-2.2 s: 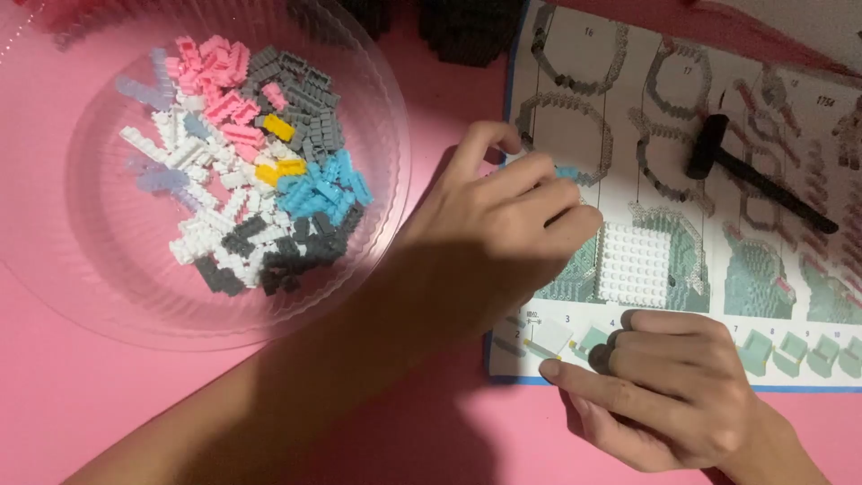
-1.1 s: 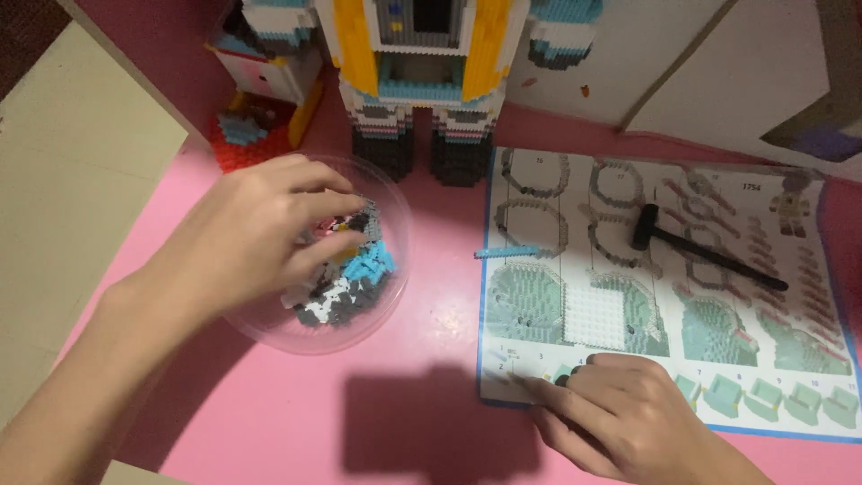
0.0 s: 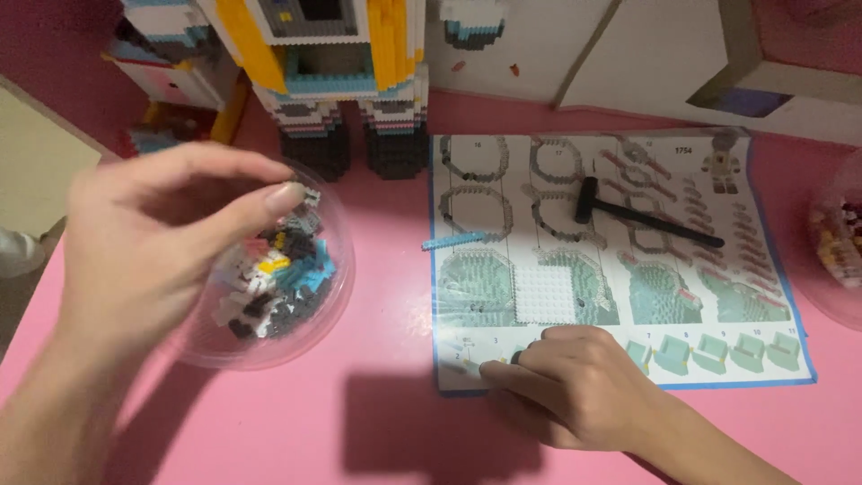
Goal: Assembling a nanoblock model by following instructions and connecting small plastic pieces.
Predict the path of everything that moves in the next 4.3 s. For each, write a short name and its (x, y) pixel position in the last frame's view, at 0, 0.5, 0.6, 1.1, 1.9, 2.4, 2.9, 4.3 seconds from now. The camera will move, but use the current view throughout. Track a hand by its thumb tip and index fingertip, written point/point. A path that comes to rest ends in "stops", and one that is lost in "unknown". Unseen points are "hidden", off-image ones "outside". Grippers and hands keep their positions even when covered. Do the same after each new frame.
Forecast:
small grey brick: (304, 190) (522, 328) (517, 325) hidden hidden hidden hidden (541, 329)
large clear bowl of pink, white, grey and blue bricks: (249, 267) (249, 267) (249, 267) (249, 267) (249, 267) (249, 267) (258, 323) (239, 241)
left hand: (297, 198)/(287, 175) (513, 332)/(508, 319) (509, 316)/(503, 297) (547, 374)/(542, 358) (266, 290)/(265, 264) (276, 265)/(245, 283) (277, 332)/(267, 304) (517, 328)/(496, 337)
right hand: (496, 392)/(488, 372) (514, 384)/(529, 329) (511, 381)/(525, 328) (536, 388)/(545, 346) (565, 305)/(558, 287) (564, 301)/(559, 285) (575, 281)/(568, 266) (554, 344)/(544, 325)

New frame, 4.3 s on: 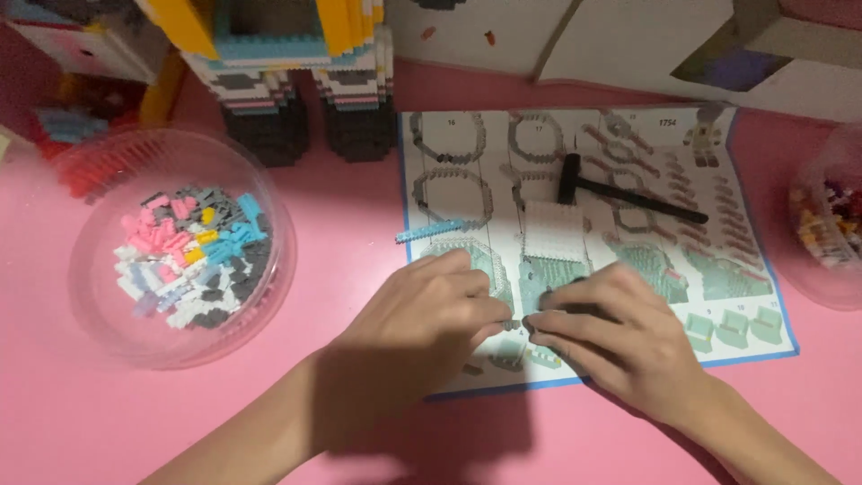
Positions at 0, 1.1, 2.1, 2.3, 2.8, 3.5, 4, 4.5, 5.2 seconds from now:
long grey brick strip: (512, 325) (514, 325) (513, 329) (513, 328) (513, 329) (500, 296) (509, 317) stops
small grey brick: (527, 323) (543, 319) (526, 331) (525, 329) (525, 329) (545, 289) (537, 320) stops
left hand: (501, 324)/(479, 335) (505, 320)/(489, 332) (507, 318)/(482, 341) (512, 320)/(488, 331) (507, 328)/(483, 343) (465, 288)/(457, 317) (464, 314)/(454, 342) (479, 304)/(451, 334) (476, 313)/(455, 340)
right hand: (541, 339)/(530, 319) (567, 332)/(547, 317) (539, 342)/(526, 322) (535, 339)/(527, 321) (533, 339)/(528, 324) (555, 299)/(552, 282) (542, 328)/(541, 311) (547, 332)/(540, 309) (551, 325)/(543, 305)

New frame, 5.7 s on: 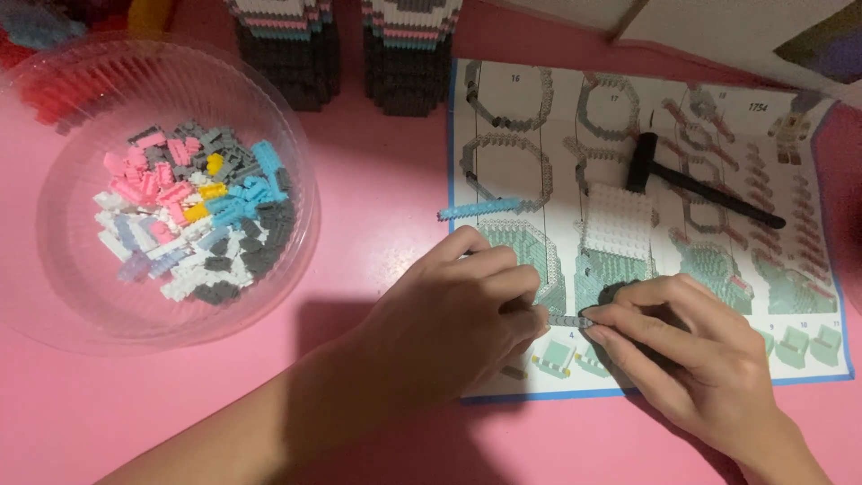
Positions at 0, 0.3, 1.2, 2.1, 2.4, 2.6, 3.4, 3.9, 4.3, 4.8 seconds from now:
long grey brick strip: (560, 319) (560, 320) (561, 321) (562, 323) (578, 323) (580, 314) (567, 321) stops
small grey brick: (585, 322) (582, 322) (586, 323) (579, 325) (610, 326) (610, 317) (595, 324) stops
left hand: (525, 312)/(504, 333) (522, 317)/(500, 339) (528, 315)/(504, 336) (546, 319)/(513, 339) (551, 317)/(535, 334) (553, 317)/(542, 323) (543, 321)/(528, 327) (556, 317)/(531, 327) (546, 310)/(521, 332) (549, 324)/(523, 332)
right hand: (595, 331)/(591, 314) (588, 330)/(590, 319) (595, 330)/(593, 313) (578, 356)/(595, 332) unknown

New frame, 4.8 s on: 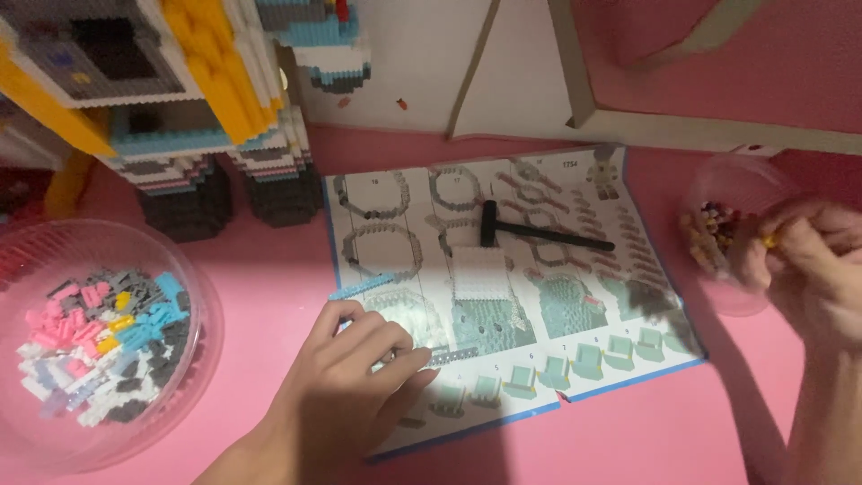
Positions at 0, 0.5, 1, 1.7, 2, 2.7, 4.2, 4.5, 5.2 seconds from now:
long grey brick strip: (448, 356) (450, 361) (452, 358) (450, 359) (449, 359) (451, 356) (447, 345) (430, 341) (441, 372)
tiny yellow brick: (769, 242) (487, 360) (491, 360) (486, 356) (487, 356) (480, 355) (458, 321) hidden hidden
left hand: (429, 360)/(412, 372) (426, 354)/(416, 370) (432, 357)/(412, 368) (425, 354)/(401, 376) (424, 353)/(395, 381) (430, 353)/(409, 374) (409, 382)/(454, 370) (394, 361)/(436, 359) (435, 368)/(437, 352)
right hand: (776, 236)/(759, 234) (484, 373)/(480, 356) (498, 372)/(485, 354) (497, 365)/(481, 350) (499, 364)/(482, 349) (484, 370)/(481, 353) (737, 217)/(717, 211) (750, 225)/(733, 201) (478, 381)/(477, 373)

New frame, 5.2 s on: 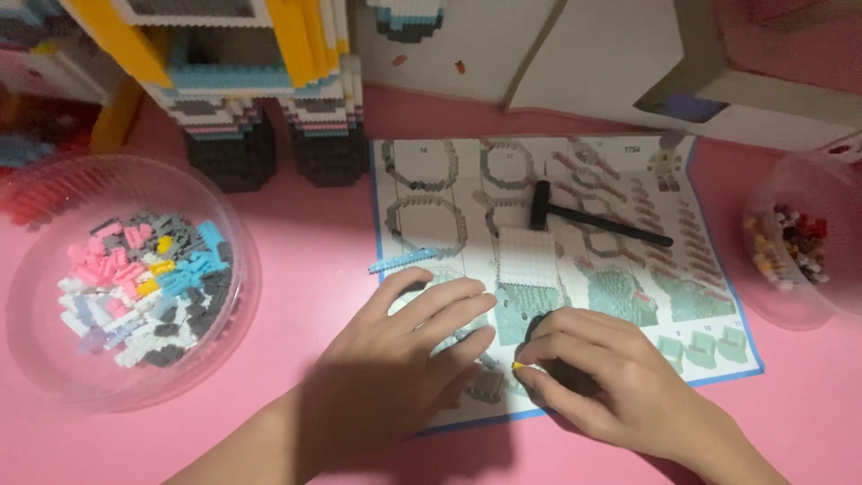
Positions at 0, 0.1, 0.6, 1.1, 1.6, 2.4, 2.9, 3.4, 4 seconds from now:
long grey brick strip: (485, 360) (486, 358) (491, 354) (486, 345) (477, 343) (477, 335) (479, 345) stops
tiny yellow brick: (517, 365) (518, 363) (510, 362) (507, 363) (504, 372) (502, 366) (510, 350) (506, 343) (503, 343)
left hand: (478, 355)/(483, 338) (475, 349)/(473, 336) (467, 339)/(452, 357) (456, 326)/(441, 350) (466, 324)/(453, 321) (469, 334)/(451, 335) (457, 327)/(435, 358) stops
right hand: (521, 373)/(519, 365) (524, 372)/(519, 364) (512, 382)/(514, 358) (515, 370)/(511, 358) (514, 378)/(503, 365) (509, 376)/(500, 353) (519, 361)/(511, 344) (518, 355)/(512, 338) (510, 352)/(511, 338)

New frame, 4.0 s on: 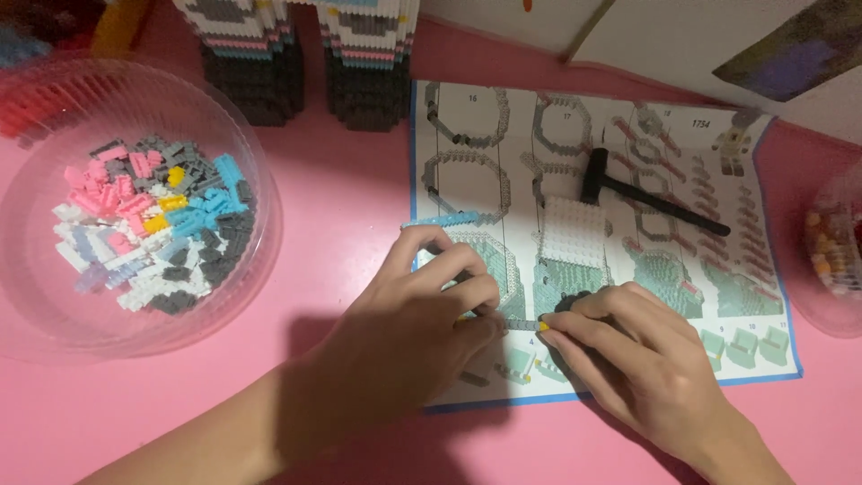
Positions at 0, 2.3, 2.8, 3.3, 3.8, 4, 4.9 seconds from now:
white square brick plate: (572, 233) (532, 302) (524, 311) (538, 348) (565, 366) (562, 368) (510, 329)
long grey brick strip: (512, 325) (622, 315) (622, 315) (622, 315) (622, 315) (622, 315) (611, 331)
tiny yellow brick: (461, 322) (600, 296) (600, 296) (600, 296) (600, 296) (600, 296) (592, 288)
tiny yellow brick: (544, 326) (620, 390) (620, 390) hidden hidden hidden (608, 374)
left hand: (491, 310)/(464, 332) (519, 342)/(538, 254) (507, 359)/(553, 245) (521, 341)/(569, 296) (545, 347)/(567, 316) (549, 369)/(566, 332) (541, 342)/(504, 290)
right hand: (546, 335)/(549, 321) outside (578, 380)/(595, 274) (582, 362)/(583, 342) (624, 355)/(611, 384) (629, 358)/(610, 372) (597, 389)/(594, 285)

